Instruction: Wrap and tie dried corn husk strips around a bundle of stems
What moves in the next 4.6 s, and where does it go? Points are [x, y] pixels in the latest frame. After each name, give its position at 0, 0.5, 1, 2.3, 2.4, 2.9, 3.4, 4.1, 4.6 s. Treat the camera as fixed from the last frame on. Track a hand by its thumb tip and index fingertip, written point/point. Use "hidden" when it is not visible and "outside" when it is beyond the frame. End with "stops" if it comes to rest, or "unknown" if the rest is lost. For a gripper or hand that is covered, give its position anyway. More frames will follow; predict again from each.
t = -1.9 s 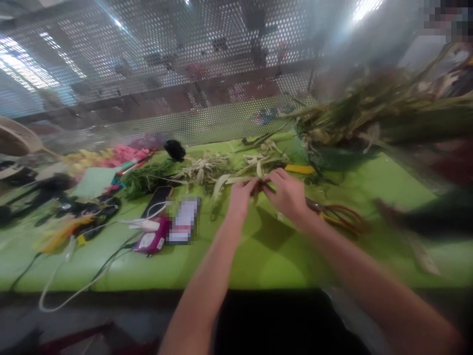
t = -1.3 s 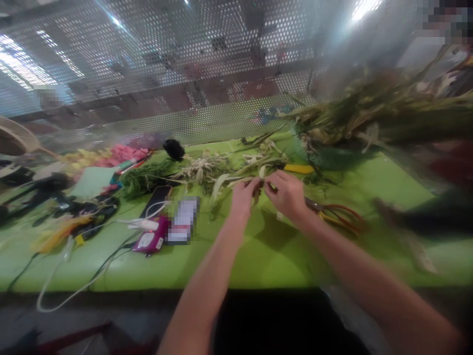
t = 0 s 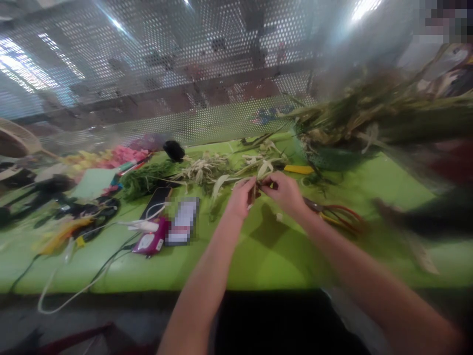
left hand: [238, 177]/[237, 184] [245, 179]/[243, 182] [241, 181]/[240, 184] [244, 179]/[238, 191] [245, 180]/[239, 192] [249, 183]/[245, 189] [236, 177]/[234, 182] stops
right hand: [242, 189]/[243, 188] [247, 178]/[251, 179] [253, 174]/[260, 163] [244, 177]/[250, 183] [246, 176]/[251, 183] [246, 174]/[249, 180] [245, 180]/[246, 179] [232, 198]/[229, 199] [233, 199]/[231, 200]

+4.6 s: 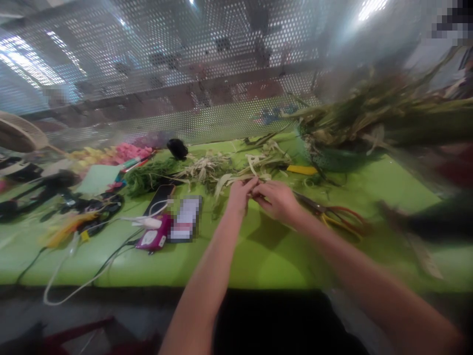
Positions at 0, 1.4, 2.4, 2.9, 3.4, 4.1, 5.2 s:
stem bundle with dried corn husk strips: [256, 182] [264, 181] [262, 180] [263, 180] [263, 184] [268, 181] [264, 187]
left hand: [240, 179]/[240, 180] [244, 186]/[245, 184] [241, 180]/[243, 180] [241, 184]/[242, 185] [249, 192]/[249, 193] [255, 190]/[260, 184] [251, 194]/[250, 196]
right hand: [235, 198]/[233, 200] [250, 177]/[247, 178] [244, 185]/[249, 186] [247, 182]/[247, 181] [247, 184]/[244, 184] [246, 180]/[250, 179] [246, 186]/[248, 186]

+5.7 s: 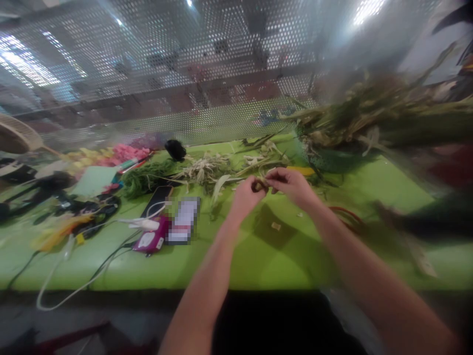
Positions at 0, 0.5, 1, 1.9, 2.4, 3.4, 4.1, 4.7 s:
left hand: [246, 192]/[240, 191] [247, 192]/[240, 192] [245, 194]/[238, 193] [249, 196]/[248, 192] [248, 193]/[240, 193] [253, 192]/[250, 191] [242, 179]/[240, 181] [237, 175]/[234, 182]
right hand: [245, 184]/[245, 182] [247, 183]/[248, 184] [249, 186]/[242, 189] [246, 190]/[237, 181] [248, 185]/[243, 186] [249, 180]/[249, 181] [250, 174]/[256, 172] [251, 177]/[257, 181]

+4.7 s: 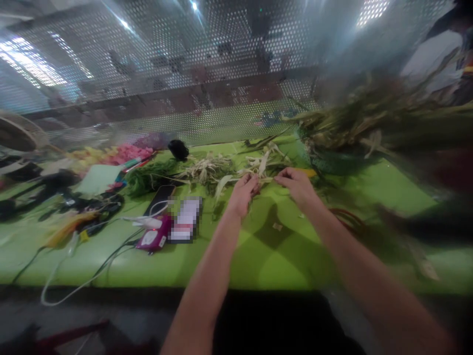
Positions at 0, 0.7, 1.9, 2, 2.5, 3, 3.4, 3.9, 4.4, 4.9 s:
stem bundle with dried corn husk strips: [261, 178] [261, 180] [253, 183] [253, 183] [270, 184] [264, 181] [262, 182] [263, 182] [270, 185] [261, 182]
left hand: [239, 176]/[236, 183] [244, 179]/[243, 181] [233, 177]/[234, 185] [233, 177]/[234, 184] [251, 183]/[248, 193] [243, 178]/[242, 186] [240, 177]/[238, 188] [243, 177]/[238, 187] [256, 187]/[253, 194] [238, 177]/[239, 185]
right hand: [253, 178]/[259, 182] [258, 175]/[260, 169] [238, 198]/[237, 200] [238, 197]/[238, 200] [253, 176]/[259, 181] [247, 180]/[252, 186] [247, 187]/[251, 187] [248, 184]/[247, 184] [253, 177]/[257, 179] [242, 188]/[249, 188]

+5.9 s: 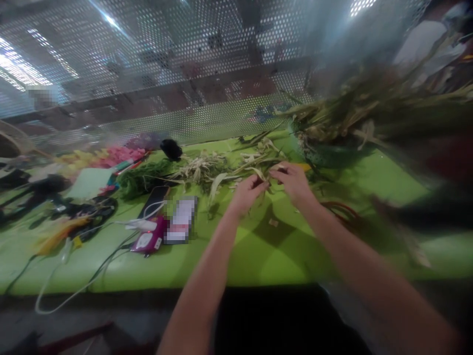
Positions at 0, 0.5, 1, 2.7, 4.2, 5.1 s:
stem bundle with dried corn husk strips: [265, 179] [269, 181] [254, 180] [260, 176] [262, 176] [272, 182]
left hand: [249, 185]/[247, 187] [256, 195]/[259, 197] [233, 174]/[232, 171] unknown
right hand: [249, 173]/[255, 176] [243, 178]/[253, 180] [237, 180]/[243, 183] [241, 177]/[243, 180] [247, 176]/[250, 179] [249, 173]/[252, 176]

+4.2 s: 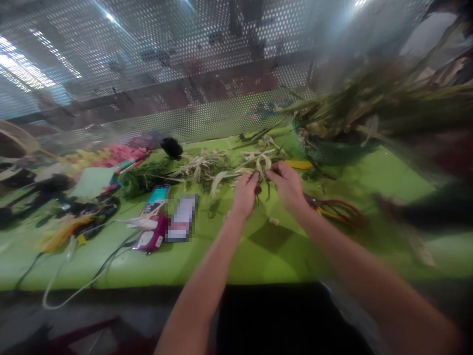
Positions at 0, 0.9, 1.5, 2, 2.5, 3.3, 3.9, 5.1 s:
stem bundle with dried corn husk strips: [262, 174] [272, 179] [261, 172] [262, 174] [260, 175] [260, 172] [267, 174] [255, 174]
left hand: [241, 172]/[236, 182] [257, 187]/[254, 185] [239, 173]/[239, 174] [244, 174]/[237, 178] [238, 172]/[234, 182] [238, 172]/[235, 182] [249, 182]/[246, 186] [237, 173]/[235, 177]
right hand: [247, 173]/[250, 177] [248, 170]/[252, 173] [240, 174]/[246, 176] [246, 168]/[254, 174] [243, 171]/[249, 173] [241, 173]/[247, 174] [247, 171]/[252, 174] [237, 179]/[241, 175]

